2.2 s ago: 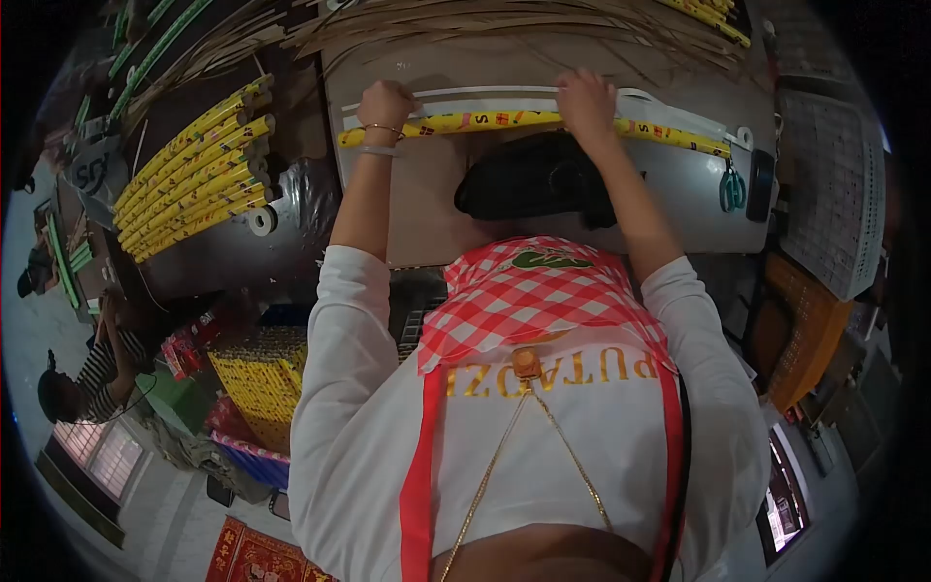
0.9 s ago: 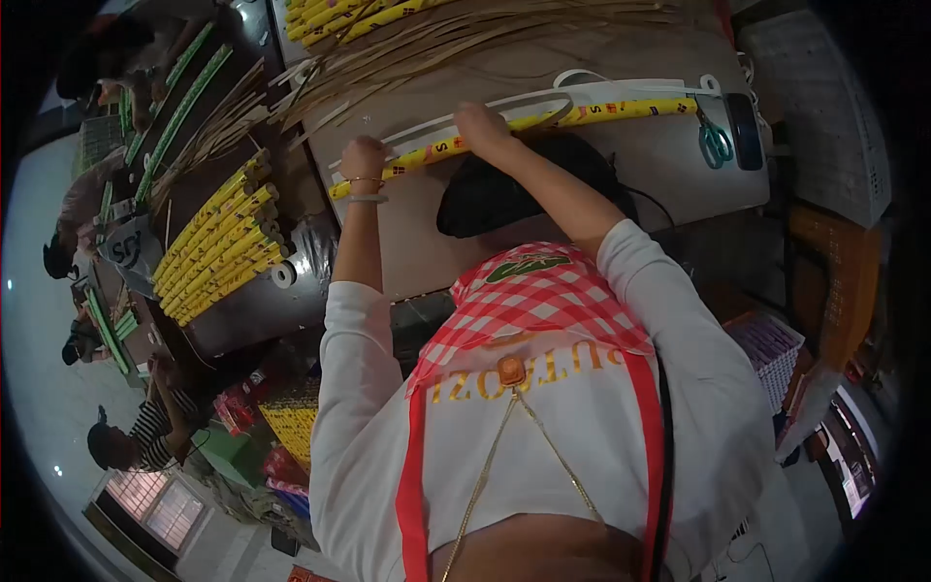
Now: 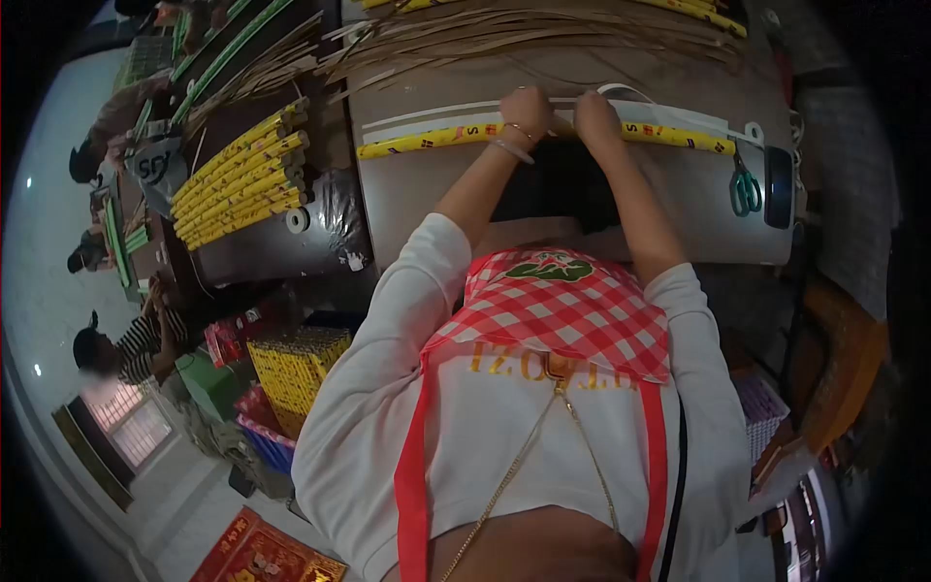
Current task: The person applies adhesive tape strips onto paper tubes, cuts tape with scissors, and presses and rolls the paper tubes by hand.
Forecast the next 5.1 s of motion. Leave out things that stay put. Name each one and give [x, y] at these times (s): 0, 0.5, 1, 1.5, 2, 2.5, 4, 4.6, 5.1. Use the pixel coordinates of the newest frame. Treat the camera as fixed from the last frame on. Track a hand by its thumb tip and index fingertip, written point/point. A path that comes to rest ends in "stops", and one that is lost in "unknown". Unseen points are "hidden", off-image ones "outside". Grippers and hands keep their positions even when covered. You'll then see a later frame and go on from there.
thin brown strip: [553, 106] [560, 108] [565, 105] [565, 105] [571, 105] [577, 111] [573, 108] [583, 109] [600, 110]
left hand: [545, 105]/[538, 104] [552, 105]/[548, 105] [557, 110]/[547, 107] [558, 110]/[548, 104] [556, 109]/[549, 106] [557, 109]/[551, 105] [556, 111]/[548, 105] [553, 106]/[548, 105] [684, 128]/[685, 124]
right hand: [581, 108]/[584, 111] [614, 94]/[626, 105] [695, 101]/[702, 113] [784, 159]/[778, 161] [634, 121]/[639, 115] [689, 123]/[696, 131] [590, 124]/[599, 114] [685, 130]/[693, 127] [690, 129]/[694, 126]

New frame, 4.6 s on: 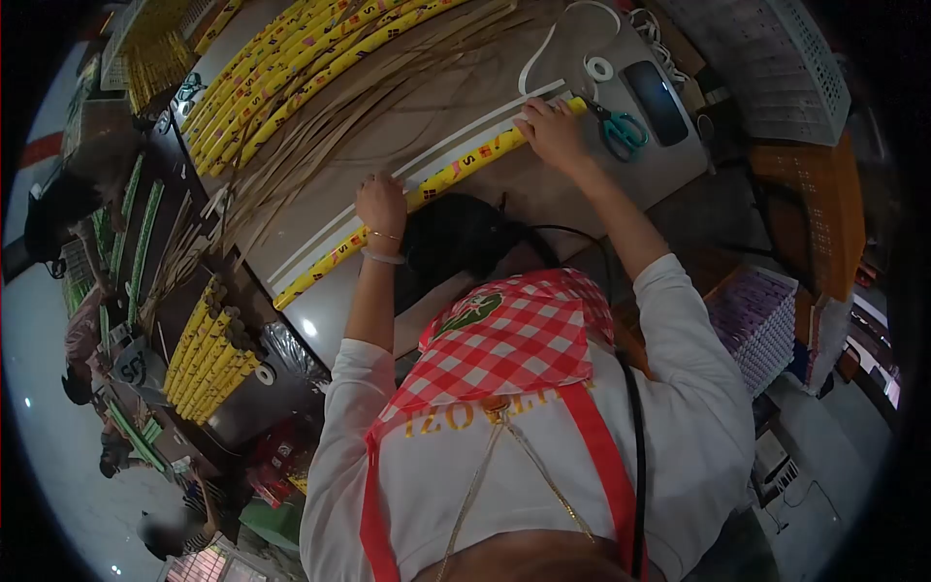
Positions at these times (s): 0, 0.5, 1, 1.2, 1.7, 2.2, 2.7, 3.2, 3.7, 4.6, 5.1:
thin brown strip: [417, 170] [425, 167] [427, 161] [428, 162] [428, 163] [427, 160] [419, 171] [426, 166] [427, 163] [417, 173] [363, 208]
left hand: [394, 182]/[389, 183] [517, 122]/[517, 117] [521, 114]/[518, 112] [522, 111]/[517, 110] [532, 106]/[510, 113] [537, 111]/[506, 107] [550, 103]/[518, 99] [551, 103]/[517, 99] [552, 100]/[521, 97] [528, 115]/[525, 112] [542, 115]/[528, 102]
right hand: [520, 122]/[529, 111] [525, 118]/[529, 111] [568, 69]/[576, 73] [590, 62]/[597, 66] [632, 64]/[647, 62] [579, 80]/[575, 77] [577, 83]/[575, 79] [589, 78]/[583, 69] [578, 87]/[574, 73] [590, 121]/[585, 112] [553, 127]/[539, 101]

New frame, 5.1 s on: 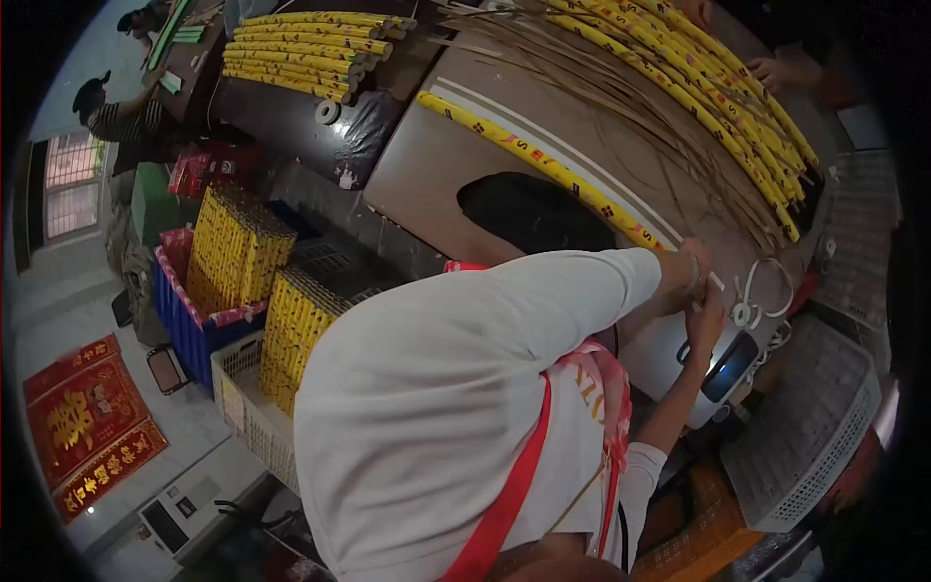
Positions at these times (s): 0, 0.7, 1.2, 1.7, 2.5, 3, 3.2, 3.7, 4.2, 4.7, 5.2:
yellow patterned paper tube: [553, 169] [553, 169] [553, 169] [553, 169] [553, 169] [553, 169] [553, 169] [553, 169] [553, 169] [567, 193] [582, 205]
teal-handled scissors: [725, 357] [725, 357] [725, 357] [710, 347] [709, 343] [708, 335] [706, 334] [702, 334] [702, 398] [713, 345] [705, 364]
thin brown strip: [561, 153] [613, 189] [616, 188] [611, 187] [595, 180] [598, 182] [587, 179] [585, 177] [586, 181] [595, 175] [595, 175]
left hand: [694, 283]/[699, 266] [701, 278]/[705, 256] [713, 246]/[714, 236] [720, 301]/[718, 286] [707, 298]/[709, 286] [713, 301]/[709, 286] [706, 296]/[705, 282] [717, 298]/[713, 285] [711, 296]/[718, 288] [669, 265]/[679, 259] [603, 188]/[609, 178]
right hand: [694, 297]/[708, 278] [689, 297]/[704, 285] [690, 297]/[708, 288] [695, 353]/[712, 352] [700, 343]/[713, 338] [705, 336]/[710, 333] [703, 334]/[710, 333] [704, 336]/[709, 334] [705, 397]/[725, 403] [715, 357]/[721, 355] [730, 298]/[731, 301]

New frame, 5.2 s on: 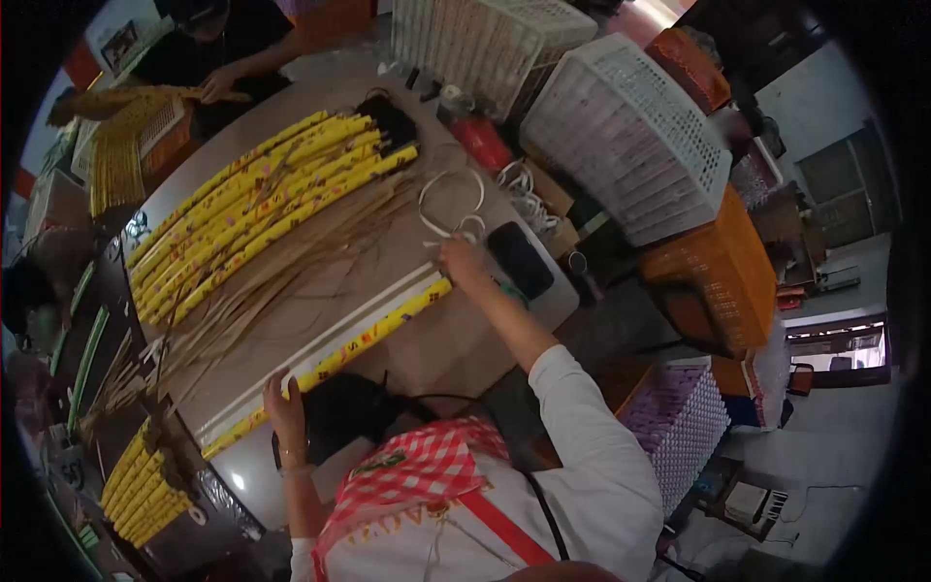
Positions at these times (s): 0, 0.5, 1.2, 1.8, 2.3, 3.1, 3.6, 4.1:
yellow patterned paper tube: [342, 355] [321, 355] [306, 374] stops
left hand: [292, 380]/[286, 371] [269, 403]/[262, 394] [241, 432]/[230, 417] [251, 437]/[242, 429] stops
right hand: [442, 255]/[447, 253] [485, 282]/[495, 280] [393, 345]/[389, 331] [372, 349]/[362, 333] [374, 347]/[367, 330] [370, 344]/[359, 328] [368, 344]/[362, 329] [379, 342]/[365, 330]

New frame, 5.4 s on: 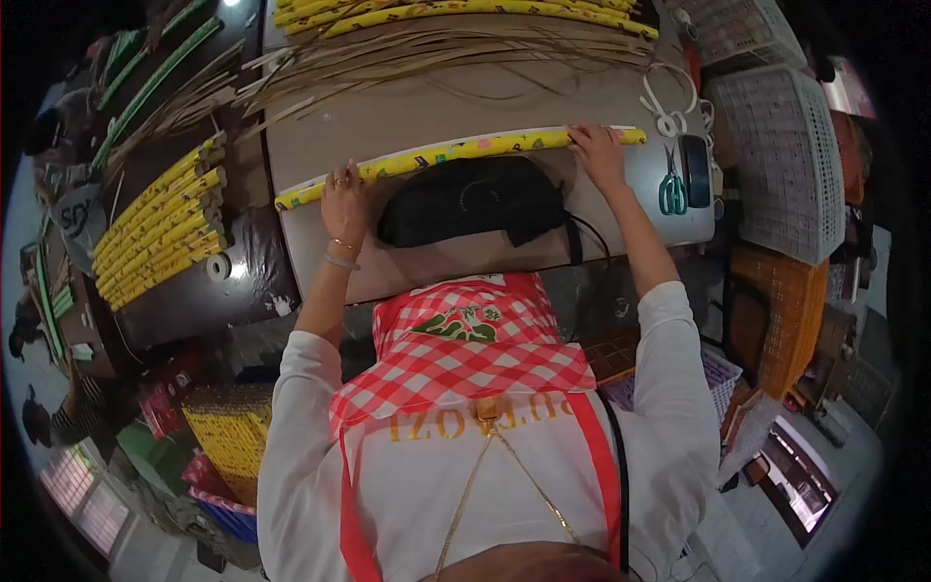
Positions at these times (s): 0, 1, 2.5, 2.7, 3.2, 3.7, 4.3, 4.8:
yellow patterned paper tube: [460, 150] [472, 116] [454, 115] [447, 112] [450, 110] [446, 112] [435, 123] [420, 135]
left hand: [370, 184]/[354, 164] [374, 142]/[347, 107] stops
right hand: [573, 148]/[569, 129] [501, 138]/[498, 108] [513, 126]/[514, 93] [483, 130]/[470, 101] [500, 138]/[477, 127] [498, 116]/[470, 110] [493, 121]/[467, 116] [469, 115]/[472, 116]

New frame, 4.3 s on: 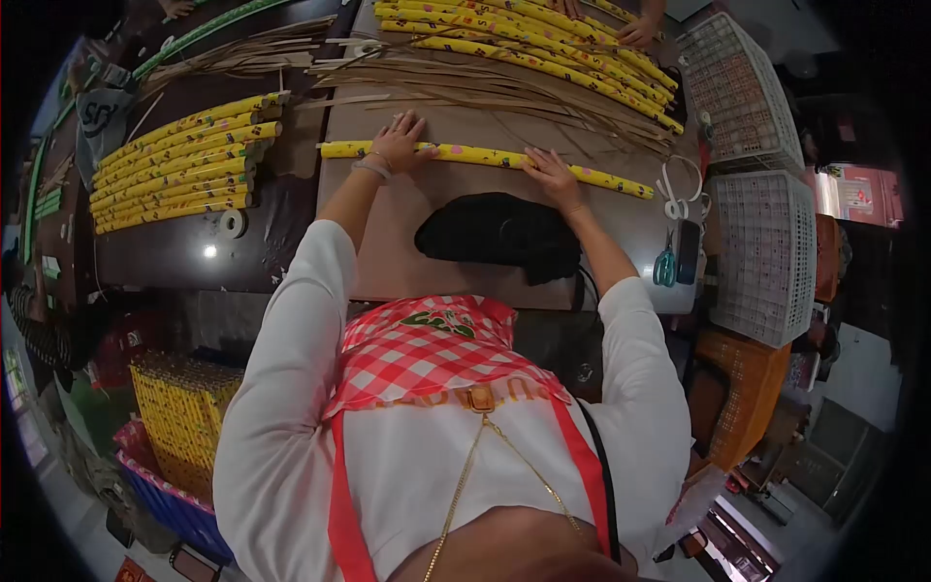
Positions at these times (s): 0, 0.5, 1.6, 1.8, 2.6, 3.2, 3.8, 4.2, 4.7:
yellow patterned paper tube: [492, 157] [477, 163] [468, 162] [470, 162] [466, 163] [468, 162] [468, 161] [462, 161] [458, 159]
right hand: [540, 171]/[522, 160] [525, 159]/[525, 161] [472, 178]/[492, 162] [473, 165]/[490, 156] [471, 168]/[484, 155] [477, 172]/[485, 157] [459, 142]/[464, 144] [443, 176]/[442, 150] [437, 180]/[441, 152]

